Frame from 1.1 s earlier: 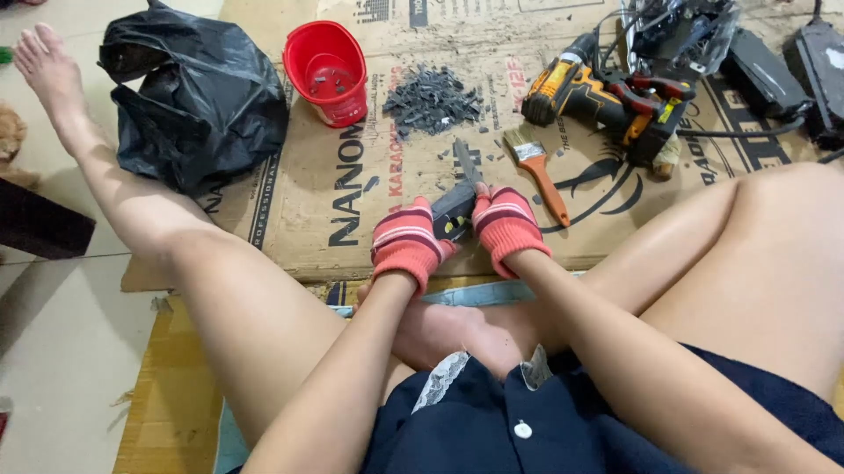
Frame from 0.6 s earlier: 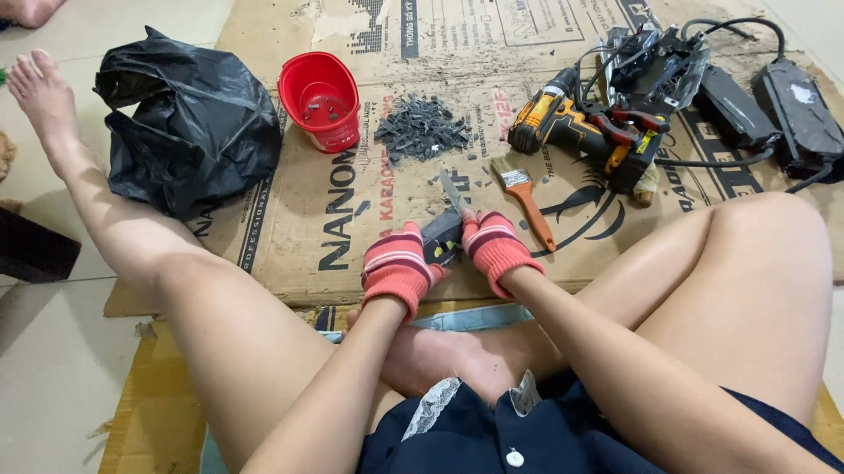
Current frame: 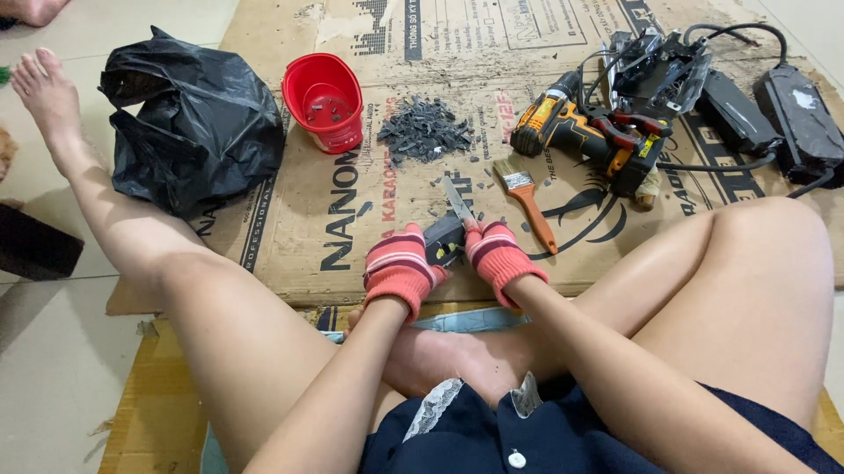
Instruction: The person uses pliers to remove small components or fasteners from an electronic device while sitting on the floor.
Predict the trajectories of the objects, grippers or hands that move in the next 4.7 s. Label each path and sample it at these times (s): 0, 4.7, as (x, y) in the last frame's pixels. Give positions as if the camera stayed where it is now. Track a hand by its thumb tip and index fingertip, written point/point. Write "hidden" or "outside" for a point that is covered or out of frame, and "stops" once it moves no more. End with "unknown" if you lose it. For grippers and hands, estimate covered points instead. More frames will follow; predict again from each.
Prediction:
right hand: (459, 223)/(472, 236) (476, 241)/(484, 239)

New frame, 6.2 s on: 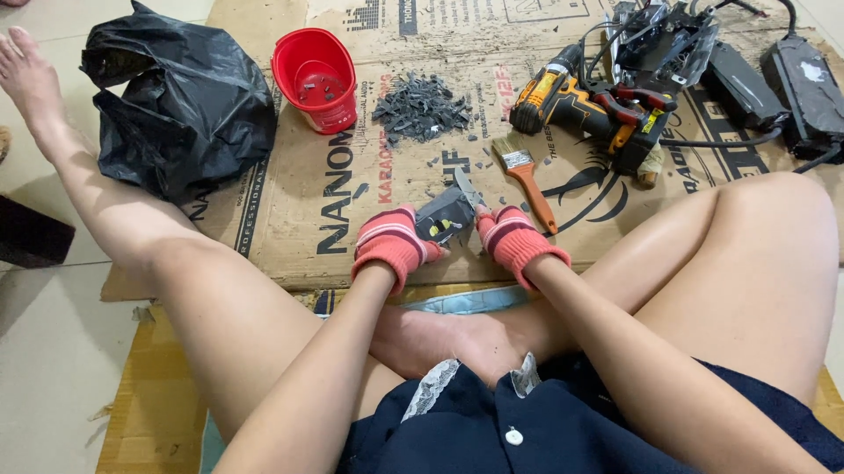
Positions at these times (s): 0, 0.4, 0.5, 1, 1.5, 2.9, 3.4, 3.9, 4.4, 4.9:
small steel knife: (472, 196) (467, 192) (468, 191) (458, 177) (453, 179) (489, 169) (458, 188) (457, 201) (453, 190) (449, 197)
left hand: (436, 251)/(410, 227) (435, 249)/(407, 226) (435, 250)/(407, 226) (435, 248)/(404, 220) (432, 246)/(401, 212) (445, 254)/(418, 212) stops
right hand: (475, 232)/(485, 230) (479, 204)/(488, 234) (468, 210)/(481, 231) (458, 190)/(478, 223) (448, 191)/(465, 210) (486, 197)/(483, 206) (472, 210)/(477, 211) (471, 224)/(479, 230) (463, 205)/(471, 216) (462, 208)/(476, 229)

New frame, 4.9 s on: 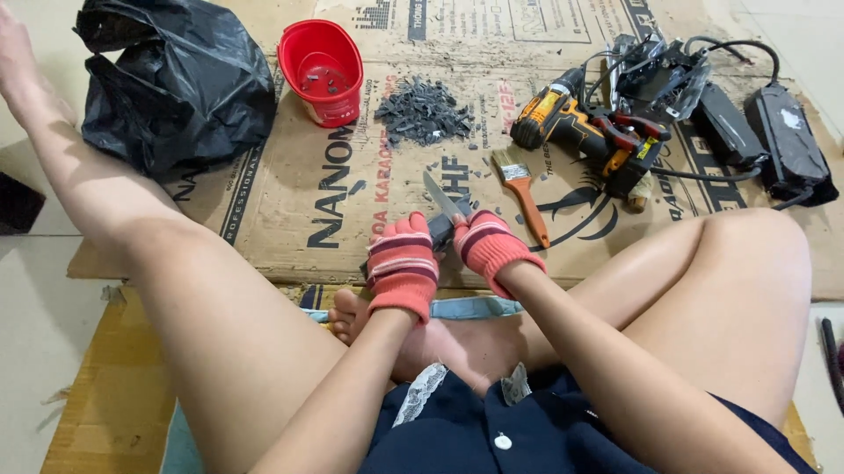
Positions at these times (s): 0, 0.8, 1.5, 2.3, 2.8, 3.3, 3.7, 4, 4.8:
gray potted electronic module: (437, 233) (444, 233) (446, 216) (463, 231) (459, 234) (459, 236) (457, 235) (464, 230) (466, 231)
small steel knife: (448, 205) (454, 208) (472, 182) (481, 204) (477, 205) (474, 209) (462, 210) (502, 195) (479, 200)
left hand: (428, 252)/(413, 217) (435, 255)/(413, 216) (439, 247)/(408, 212) (456, 257)/(423, 230) (462, 262)/(426, 239) (467, 266)/(429, 247) (469, 268)/(429, 252) (469, 268)/(430, 255) (470, 266)/(431, 261)
right hand: (460, 218)/(471, 239) (464, 224)/(470, 235) (481, 203)/(484, 217) (489, 226)/(494, 231) (483, 227)/(492, 229) (480, 229)/(487, 235) (480, 232)/(484, 240) (495, 218)/(502, 227) (498, 222)/(498, 224)

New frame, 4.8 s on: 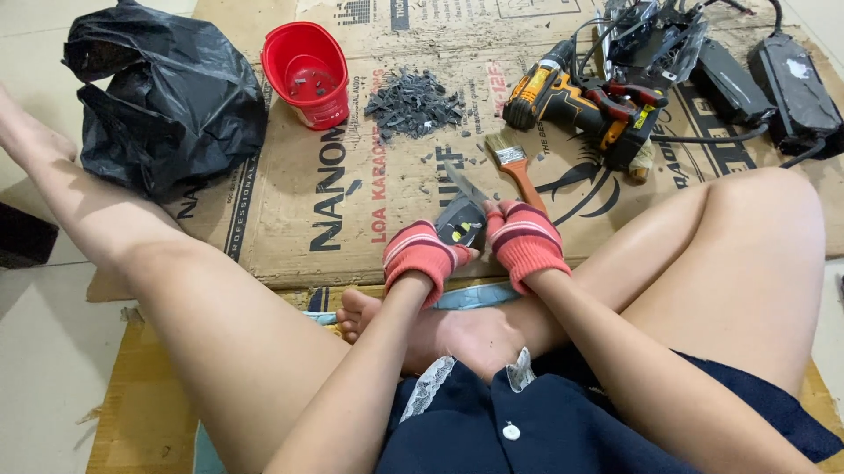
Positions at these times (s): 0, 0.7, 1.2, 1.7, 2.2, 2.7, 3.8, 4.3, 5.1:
small steel knife: (472, 191) (454, 209) (454, 207) (454, 207) (455, 208) (453, 209) (456, 210) (453, 210) (449, 206)
right hand: (492, 211)/(494, 213) (479, 229)/(479, 234) (479, 230)/(479, 238) (478, 230)/(479, 238) (479, 230)/(479, 239) (476, 232)/(478, 239) stops

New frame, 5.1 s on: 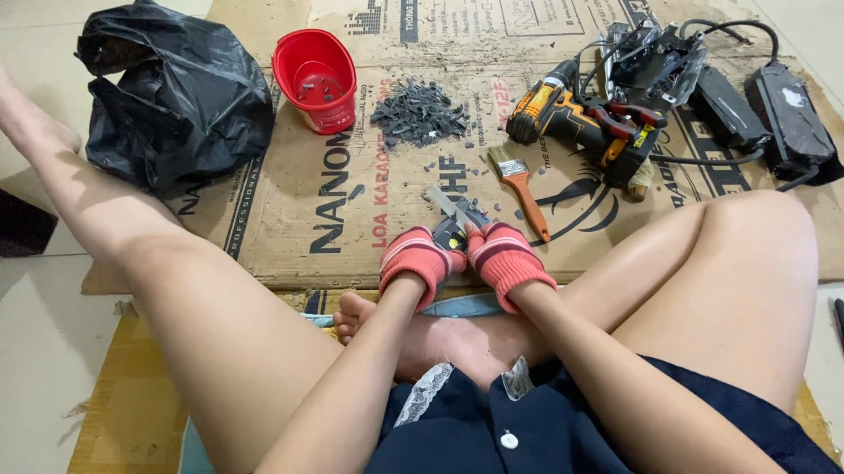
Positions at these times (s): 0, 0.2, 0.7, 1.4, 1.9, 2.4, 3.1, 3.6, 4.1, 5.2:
small steel knife: (451, 208) (451, 208) (445, 205) (436, 201) (433, 209) (479, 151) (439, 209) (437, 212) (438, 214) (424, 207)
right hand: (473, 234)/(476, 239) (475, 234)/(478, 244) (466, 226)/(488, 240) (446, 232)/(477, 230) (454, 223)/(475, 231) (472, 184)/(505, 180) (462, 222)/(470, 235) (460, 224)/(469, 236) (465, 225)/(469, 236) (434, 227)/(463, 228)

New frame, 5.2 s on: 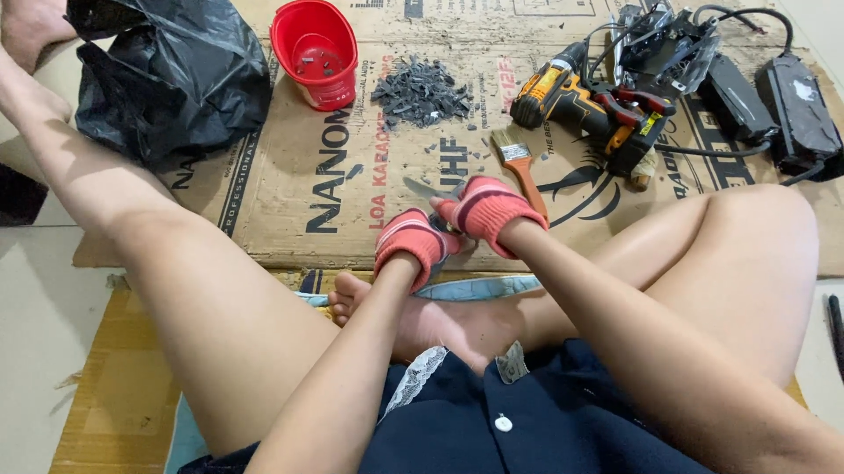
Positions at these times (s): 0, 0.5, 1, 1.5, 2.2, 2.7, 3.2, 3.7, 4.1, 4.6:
gray potted electronic module: (444, 224) (456, 212) (444, 220) (447, 220) (446, 215) (442, 213) (442, 217) (456, 212) (457, 211) (447, 216)
small steel knife: (426, 192) (449, 165) (441, 200) (441, 203) (440, 203) (431, 201) (430, 200) (419, 122) (442, 112) (452, 183)
right hand: (436, 213)/(465, 215) (460, 193)/(474, 187) (461, 221)/(471, 221) (464, 219)/(466, 229) (464, 216)/(471, 228) (442, 209)/(477, 233) (440, 211)/(469, 224) (440, 175)/(461, 170) (444, 136)/(461, 146) (467, 201)/(487, 209)

